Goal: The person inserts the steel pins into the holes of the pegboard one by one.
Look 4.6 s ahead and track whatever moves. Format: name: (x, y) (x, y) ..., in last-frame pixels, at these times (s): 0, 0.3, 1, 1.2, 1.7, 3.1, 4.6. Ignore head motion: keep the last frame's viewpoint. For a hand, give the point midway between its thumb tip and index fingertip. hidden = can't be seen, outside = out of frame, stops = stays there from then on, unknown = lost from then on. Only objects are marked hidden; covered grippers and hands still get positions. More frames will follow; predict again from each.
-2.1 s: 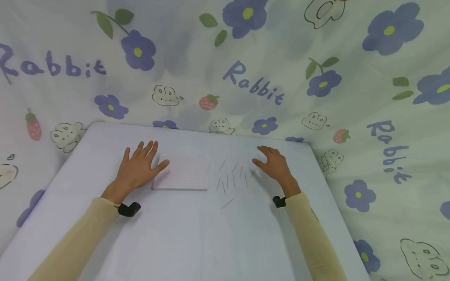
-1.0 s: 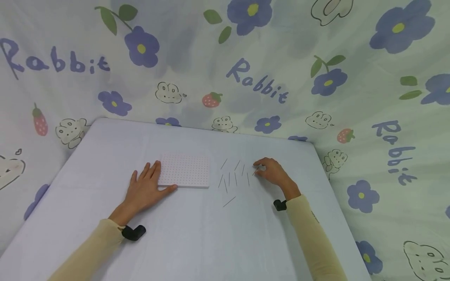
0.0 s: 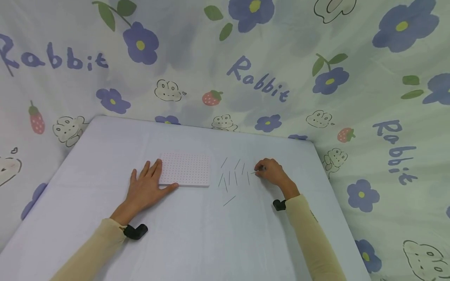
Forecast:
thin steel pin: (254, 173) (254, 173) (254, 173) (254, 173) (253, 169) (193, 161) (186, 165)
right hand: (249, 173) (249, 173) (250, 175) (250, 175) (249, 170) (184, 156) (177, 163)

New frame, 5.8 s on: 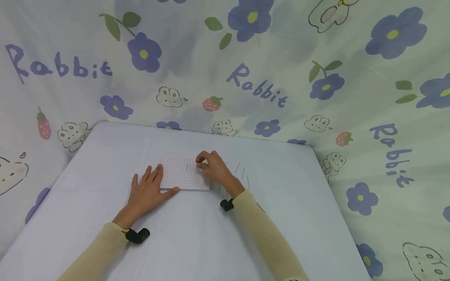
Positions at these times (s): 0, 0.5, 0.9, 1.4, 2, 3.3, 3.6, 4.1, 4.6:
right hand: (189, 164) (216, 160) (233, 170) (239, 180) (241, 184) stops

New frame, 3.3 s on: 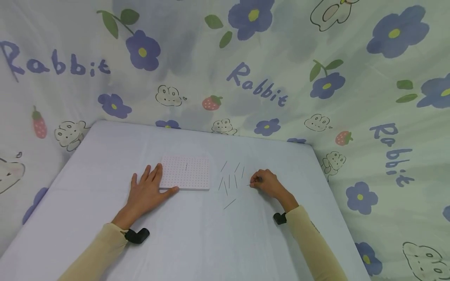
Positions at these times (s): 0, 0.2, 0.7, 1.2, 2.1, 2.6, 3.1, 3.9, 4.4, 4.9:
thin steel pin: (250, 184) (250, 184) (250, 186) (250, 186) (229, 171) (204, 165) (195, 162) (194, 162) (192, 165) (192, 165)
right hand: (243, 185) (243, 186) (244, 186) (243, 186) (222, 171) (197, 164) (187, 160) (185, 158) (184, 162) (184, 164)

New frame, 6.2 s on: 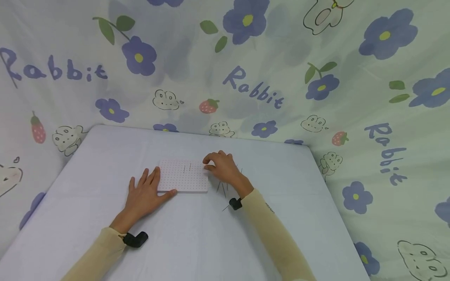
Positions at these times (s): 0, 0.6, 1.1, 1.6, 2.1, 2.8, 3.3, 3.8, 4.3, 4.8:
thin steel pin: (235, 169) (235, 169) (234, 169) (233, 170) (232, 170) (231, 171) (231, 173) (231, 173) (222, 168) (203, 165)
right hand: (196, 166) (227, 166) (227, 169) (228, 171) (226, 172) (226, 173) (226, 174) (226, 174) (216, 168) (196, 164)

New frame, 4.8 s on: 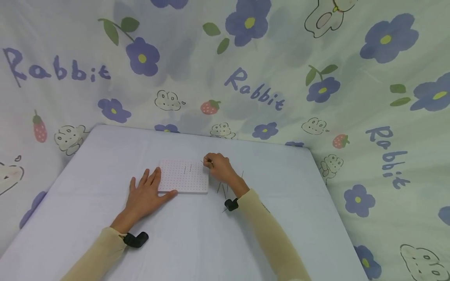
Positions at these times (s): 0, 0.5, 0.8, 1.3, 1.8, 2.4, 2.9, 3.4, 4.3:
thin steel pin: (204, 165) (193, 171) (191, 174) stops
right hand: (197, 165) (184, 169) (183, 172) (183, 172) (182, 173) (193, 172) (220, 166) (234, 172) (236, 177)

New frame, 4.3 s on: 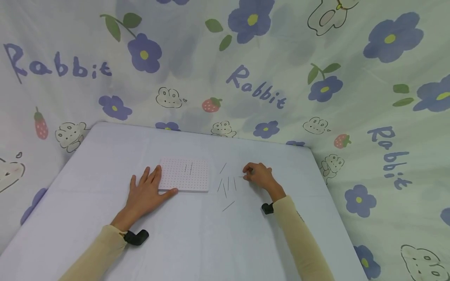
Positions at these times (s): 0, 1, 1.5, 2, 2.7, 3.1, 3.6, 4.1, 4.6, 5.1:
thin steel pin: (241, 176) (242, 177) (240, 176) (222, 172) (199, 175) (193, 176) stops
right hand: (237, 175) (237, 178) (235, 177) (216, 171) (192, 172) (185, 174) (183, 175) (183, 175) (195, 173) (223, 175)

